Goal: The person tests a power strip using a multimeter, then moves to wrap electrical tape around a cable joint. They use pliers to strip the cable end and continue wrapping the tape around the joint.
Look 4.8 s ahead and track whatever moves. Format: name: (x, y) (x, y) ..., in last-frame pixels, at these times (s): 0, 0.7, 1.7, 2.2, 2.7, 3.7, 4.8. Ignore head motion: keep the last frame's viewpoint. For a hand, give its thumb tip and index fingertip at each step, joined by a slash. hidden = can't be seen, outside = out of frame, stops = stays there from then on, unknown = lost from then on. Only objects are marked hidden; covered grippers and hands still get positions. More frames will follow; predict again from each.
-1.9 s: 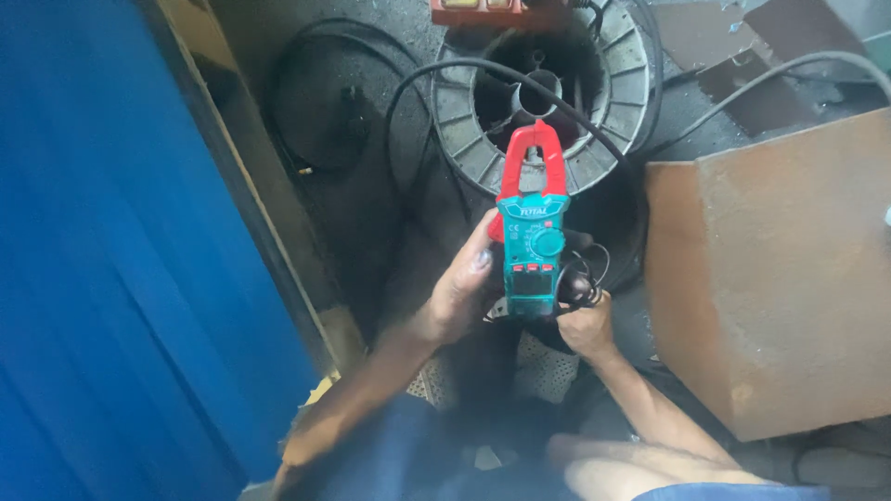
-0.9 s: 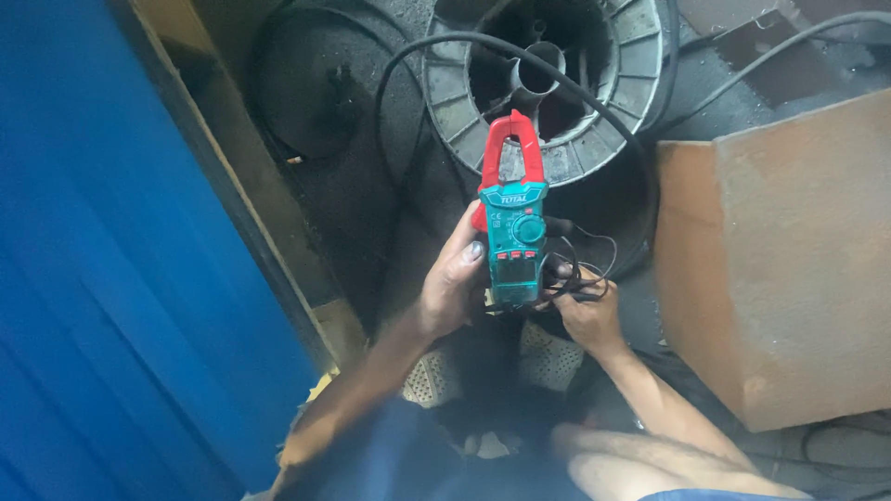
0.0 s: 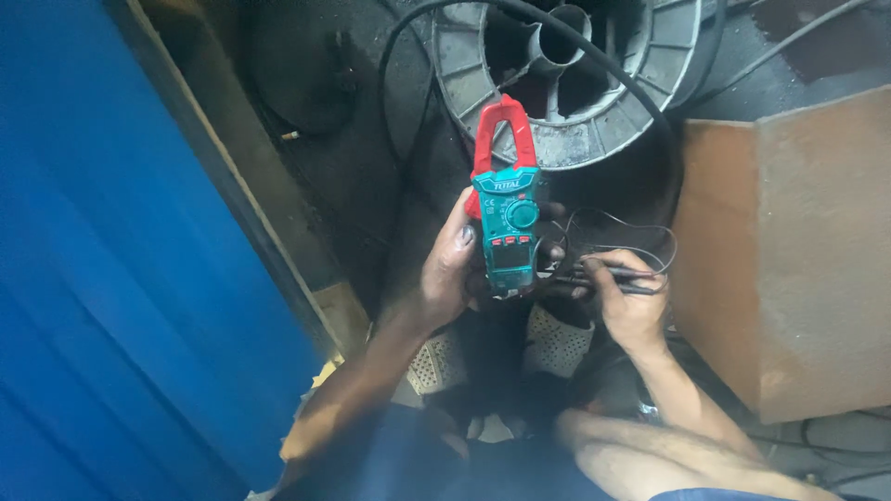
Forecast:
red and teal clamp multimeter: (505, 198) (455, 175) (437, 207) (441, 209) (448, 212) (452, 208) (453, 204)
pair of multimeter test probes: (610, 278) (595, 275) (557, 284) (560, 281) stops
left hand: (465, 232)/(500, 186) (417, 215)/(448, 171) (403, 227)/(454, 206) (408, 231)/(455, 204) (420, 236)/(449, 206) (426, 234)/(433, 206) (441, 234)/(452, 200)
right hand: (590, 265)/(586, 261) (574, 262)/(573, 261) (523, 273)/(526, 268) (530, 272)/(527, 270) stops

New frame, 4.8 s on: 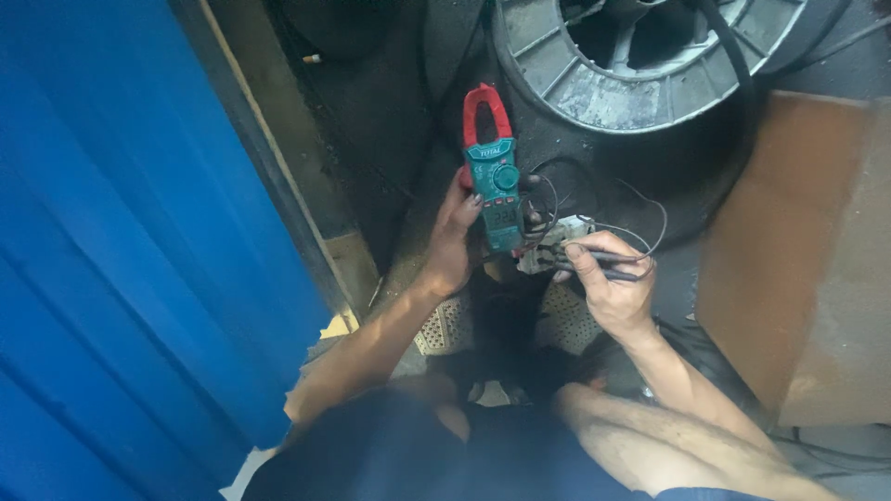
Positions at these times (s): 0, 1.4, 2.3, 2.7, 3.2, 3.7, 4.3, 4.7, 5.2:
pair of multimeter test probes: (603, 264) (612, 270) (642, 266) (632, 268) (642, 266) (624, 265) (617, 259) (602, 263) (600, 265)
left hand: (477, 201)/(491, 163) (479, 209)/(475, 162) (496, 219)/(496, 176) (478, 211)/(487, 165) (478, 211)/(480, 168) (476, 214)/(474, 170) (446, 194)/(485, 170) (446, 194)/(483, 163) (453, 200)/(470, 172)
right hand: (570, 250)/(565, 248) (580, 252)/(578, 248) (620, 249)/(613, 246) (605, 253)/(599, 250) (626, 247)/(617, 245) (596, 250)/(590, 247) (584, 244)/(580, 240) (565, 250)/(566, 244) (568, 249)/(566, 244)

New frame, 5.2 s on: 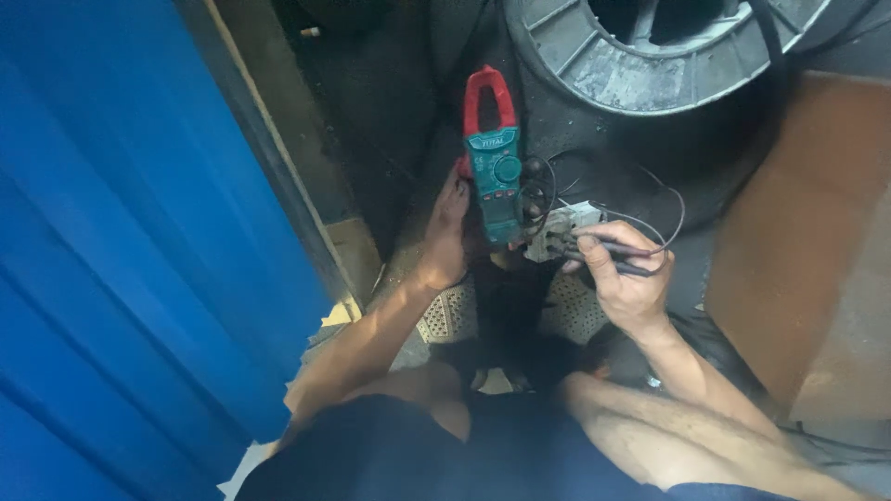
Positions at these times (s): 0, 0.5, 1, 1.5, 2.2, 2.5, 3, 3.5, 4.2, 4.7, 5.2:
red and teal clamp multimeter: (494, 157) (494, 159) (496, 159) (496, 161) (640, 136) (711, 95) outside outside stops
pair of multimeter test probes: (613, 255) (613, 256) (616, 257) (613, 257) (687, 211) (715, 189) outside outside hidden hidden hidden
left hand: (460, 184)/(478, 155) (458, 187)/(495, 152) (458, 189)/(484, 157) (456, 200)/(478, 163) (568, 198)/(593, 116) (684, 170)/(689, 83) (639, 21)/outside (433, 227)/(427, 215) (490, 455)/(484, 395) (484, 442)/(478, 394) (467, 238)/(476, 182)
right hand: (580, 238)/(577, 232) (581, 240)/(579, 234) (583, 241)/(578, 236) (583, 241)/(578, 236) (672, 214)/(662, 186) (675, 199)/(699, 151) (681, 13)/outside (766, 123)/(784, 75) outside outside/(698, 497) outside

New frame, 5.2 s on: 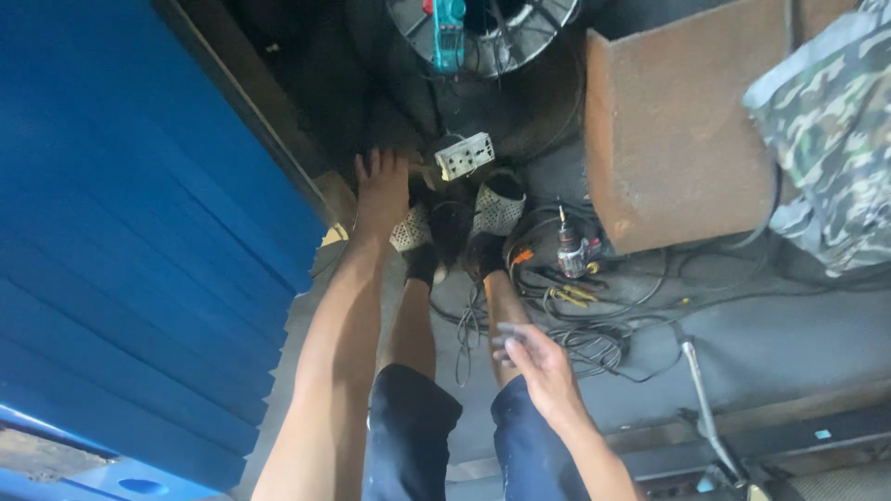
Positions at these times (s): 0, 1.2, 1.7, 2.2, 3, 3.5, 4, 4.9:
white power strip tied to a dark block: (464, 156) (708, 225) (668, 342) (406, 442) (2, 466) stops
black power cord with plug: hidden hidden hidden outside outside (329, 300) outside outside
left hand: (399, 192)/(398, 155) (664, 290)/(673, 267) (662, 487)/(645, 445) outside outside/(260, 496) (332, 470)/(338, 456) (283, 467)/(280, 448) outside
right hand: (509, 344)/(499, 330) (613, 347)/(601, 333) unknown

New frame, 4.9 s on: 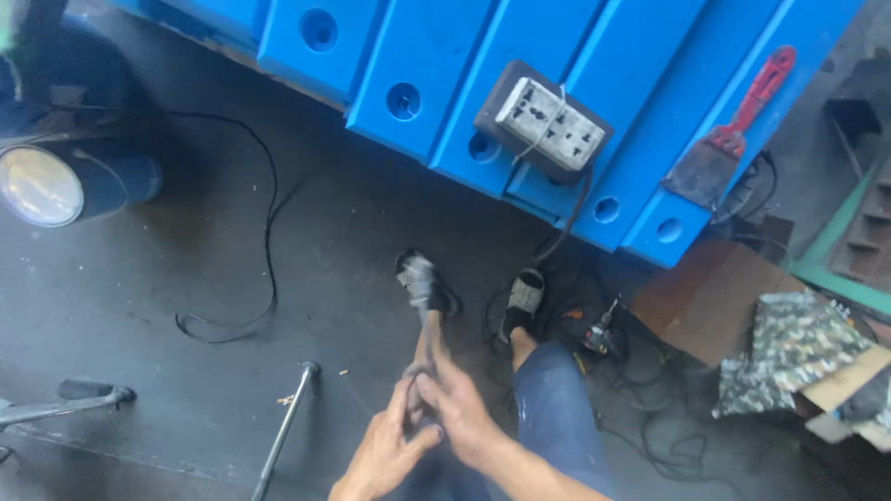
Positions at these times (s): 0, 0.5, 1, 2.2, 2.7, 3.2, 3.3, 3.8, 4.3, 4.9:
white power strip tied to a dark block: (546, 122) (546, 122) (546, 122) (546, 122) (546, 122) (546, 122) (546, 122) (544, 129) (543, 113) (618, 154)
black power cord with plug: (423, 313) (506, 218) (486, 68) hidden hidden (565, 142) (558, 124) (539, 6) (584, 147) (476, 306)
left hand: (430, 425)/(413, 366) (544, 383)/(544, 354) (413, 345)/(408, 312) outside outside outside outside (479, 126)/(503, 17) (501, 124)/(545, 32) (477, 137)/(519, 49)
right hand: (428, 372)/(414, 360) (533, 262)/(558, 199) (565, 121)/(585, 105) unknown

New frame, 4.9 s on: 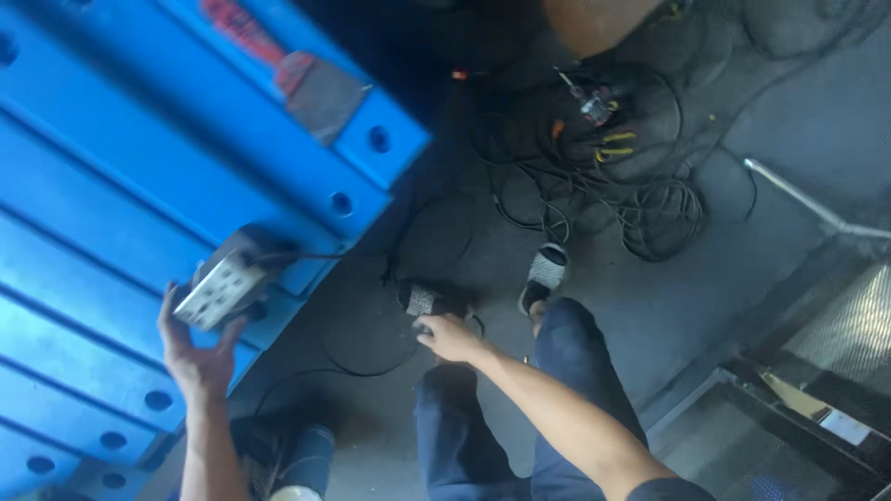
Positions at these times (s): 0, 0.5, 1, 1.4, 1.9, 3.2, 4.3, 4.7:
white power strip tied to a dark block: (226, 283) (306, 278) hidden hidden hidden hidden hidden hidden
black power cord with plug: (422, 317) (528, 289) hidden hidden hidden hidden hidden hidden
right hand: (418, 337)/(415, 325) (744, 338)/(736, 331) outside outside outside outside outside outside

